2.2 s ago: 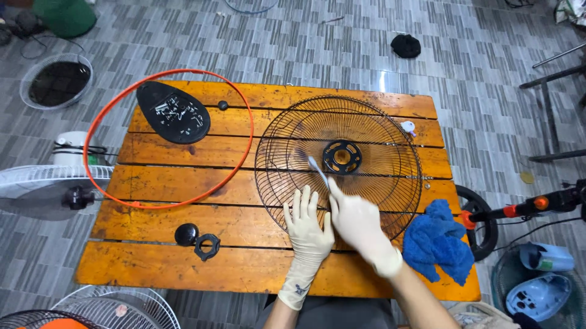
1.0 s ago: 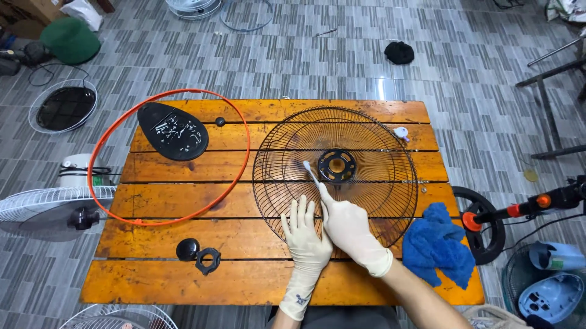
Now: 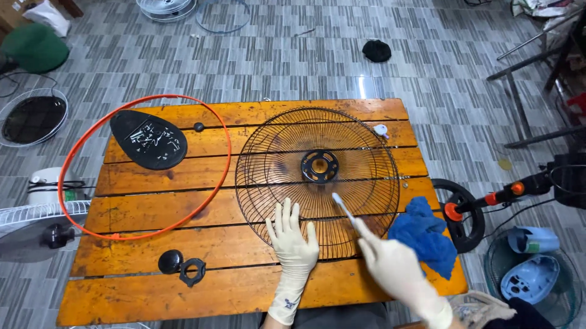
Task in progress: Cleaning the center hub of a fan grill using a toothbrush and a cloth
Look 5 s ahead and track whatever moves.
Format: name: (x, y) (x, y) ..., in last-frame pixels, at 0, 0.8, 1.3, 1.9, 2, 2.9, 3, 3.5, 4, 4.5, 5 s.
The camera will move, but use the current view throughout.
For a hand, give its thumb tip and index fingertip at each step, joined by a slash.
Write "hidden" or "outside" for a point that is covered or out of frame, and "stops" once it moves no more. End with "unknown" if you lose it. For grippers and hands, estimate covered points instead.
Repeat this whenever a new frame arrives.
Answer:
light blue toothbrush: (349, 215) (334, 190) (332, 181) (330, 165) (315, 178) (345, 165) (330, 171) (338, 176) (316, 177) (354, 192) (339, 166)
right hand: (362, 243)/(357, 218) (349, 211)/(344, 190) (342, 200)/(336, 179) (340, 185)/(338, 167) (328, 199)/(323, 179) (352, 182)/(350, 167) (340, 187)/(337, 175) (347, 196)/(346, 178) (326, 193)/(324, 174) (367, 214)/(364, 195) (348, 183)/(346, 167)

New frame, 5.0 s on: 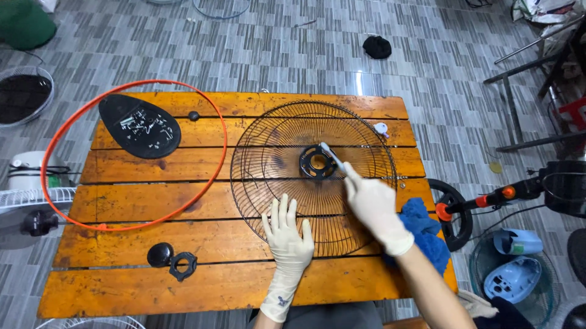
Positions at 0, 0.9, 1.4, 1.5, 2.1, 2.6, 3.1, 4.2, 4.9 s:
light blue toothbrush: (339, 163) (320, 161) (346, 160) (313, 162) (346, 212) (357, 224) (400, 186) (425, 191) (397, 167)
black wire fan grill: (317, 167) (317, 167) (317, 167) (317, 167) (317, 167) (317, 167) (317, 167) (313, 171) (309, 185)
left hand: (306, 221)/(294, 200) (307, 220)/(294, 199) (307, 220)/(294, 199) (306, 220)/(293, 199) (305, 219)/(293, 199) (304, 220)/(293, 200) (305, 221)/(293, 200) (302, 227)/(293, 207) (298, 248)/(287, 227)
right hand: (347, 181)/(346, 165) (325, 180)/(323, 161) (347, 176)/(351, 160) (316, 179)/(318, 159) (354, 235)/(353, 212) (369, 248)/(367, 226) (405, 204)/(401, 188) (422, 200)/(429, 202) (404, 178)/(408, 169)

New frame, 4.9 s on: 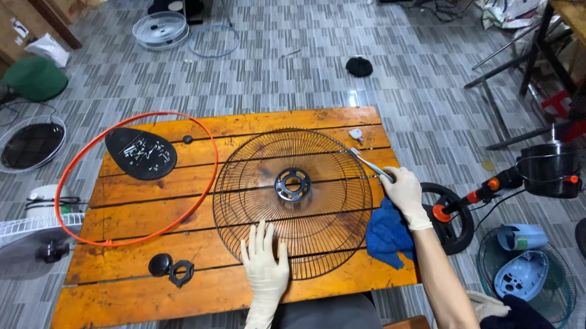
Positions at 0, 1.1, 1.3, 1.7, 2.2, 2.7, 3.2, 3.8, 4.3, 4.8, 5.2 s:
blue cloth: (390, 233) (401, 249) (424, 259) (426, 228) (376, 181) (332, 187) (330, 188) (335, 188) (348, 190) stops
left hand: (283, 243)/(271, 225) (340, 259)/(341, 242) (402, 282)/(390, 237) (418, 238)/(390, 236) (281, 204)/(261, 184) (271, 209)/(260, 187) stops
right hand: (381, 176)/(385, 169) (419, 227)/(414, 225) (457, 247)/(456, 243) (483, 214)/(448, 201) (325, 176)/(334, 169) (298, 212)/(303, 207) (296, 214)/(293, 203) (281, 202)/(275, 185) (312, 202)/(311, 192) (292, 184)/(291, 167) (335, 207)/(333, 193)

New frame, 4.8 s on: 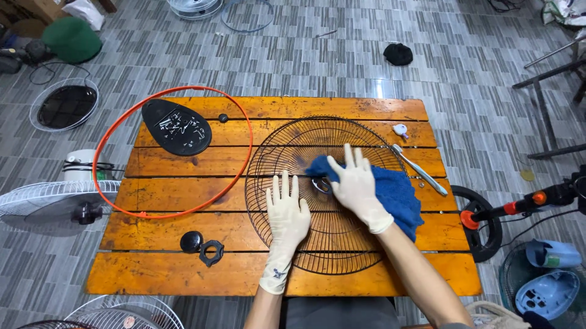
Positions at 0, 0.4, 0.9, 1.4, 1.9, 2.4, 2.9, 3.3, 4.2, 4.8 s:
blue cloth: (385, 192) (388, 192) (392, 192) (379, 196) (400, 189) (396, 205) (388, 209) (388, 217) (391, 231) (389, 240)
left hand: (303, 201)/(295, 177) (301, 202)/(295, 177) (302, 200)/(294, 177) (302, 201)/(295, 177) (302, 199)/(295, 178) (312, 173)/(308, 155) (312, 156)/(307, 135) stops
right hand: (328, 177)/(328, 159) (372, 207)/(370, 192) (348, 181)/(344, 169) (326, 192)/(313, 178) (370, 183)/(362, 168) (338, 194)/(333, 186) (338, 221)/(335, 213) (334, 222)/(335, 210) (328, 212)/(333, 198) (335, 241)/(340, 223)

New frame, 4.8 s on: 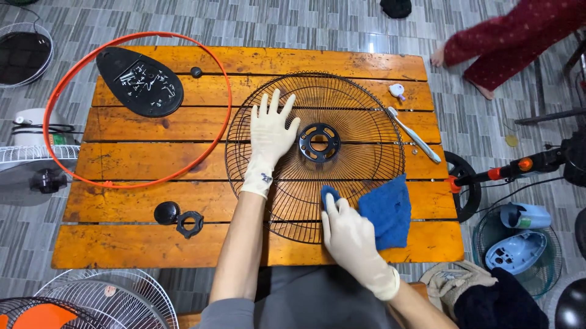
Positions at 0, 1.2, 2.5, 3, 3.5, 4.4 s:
right hand: (324, 213)/(329, 194) (318, 183)/(322, 167) (314, 189)/(322, 173) (323, 218)/(327, 197) (322, 187)/(329, 178) (332, 214)/(338, 197)

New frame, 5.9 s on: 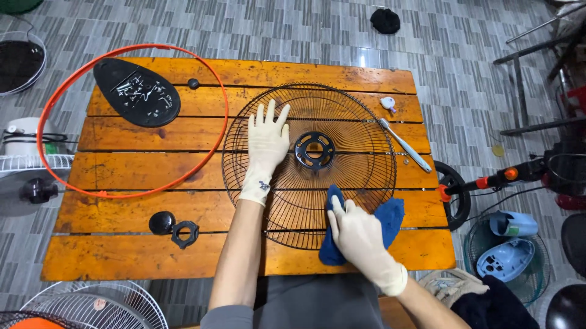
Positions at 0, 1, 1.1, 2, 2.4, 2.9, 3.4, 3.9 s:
blue cloth: (369, 223) (351, 227) (353, 226) (356, 231) (367, 230) (356, 229) stops
right hand: (331, 213)/(335, 198) (346, 196)/(347, 188) (331, 198)/(332, 187) (322, 183)/(323, 170) (341, 212)/(341, 200) (325, 184)/(330, 183) (327, 186)/(330, 183) (343, 205)/(346, 204)

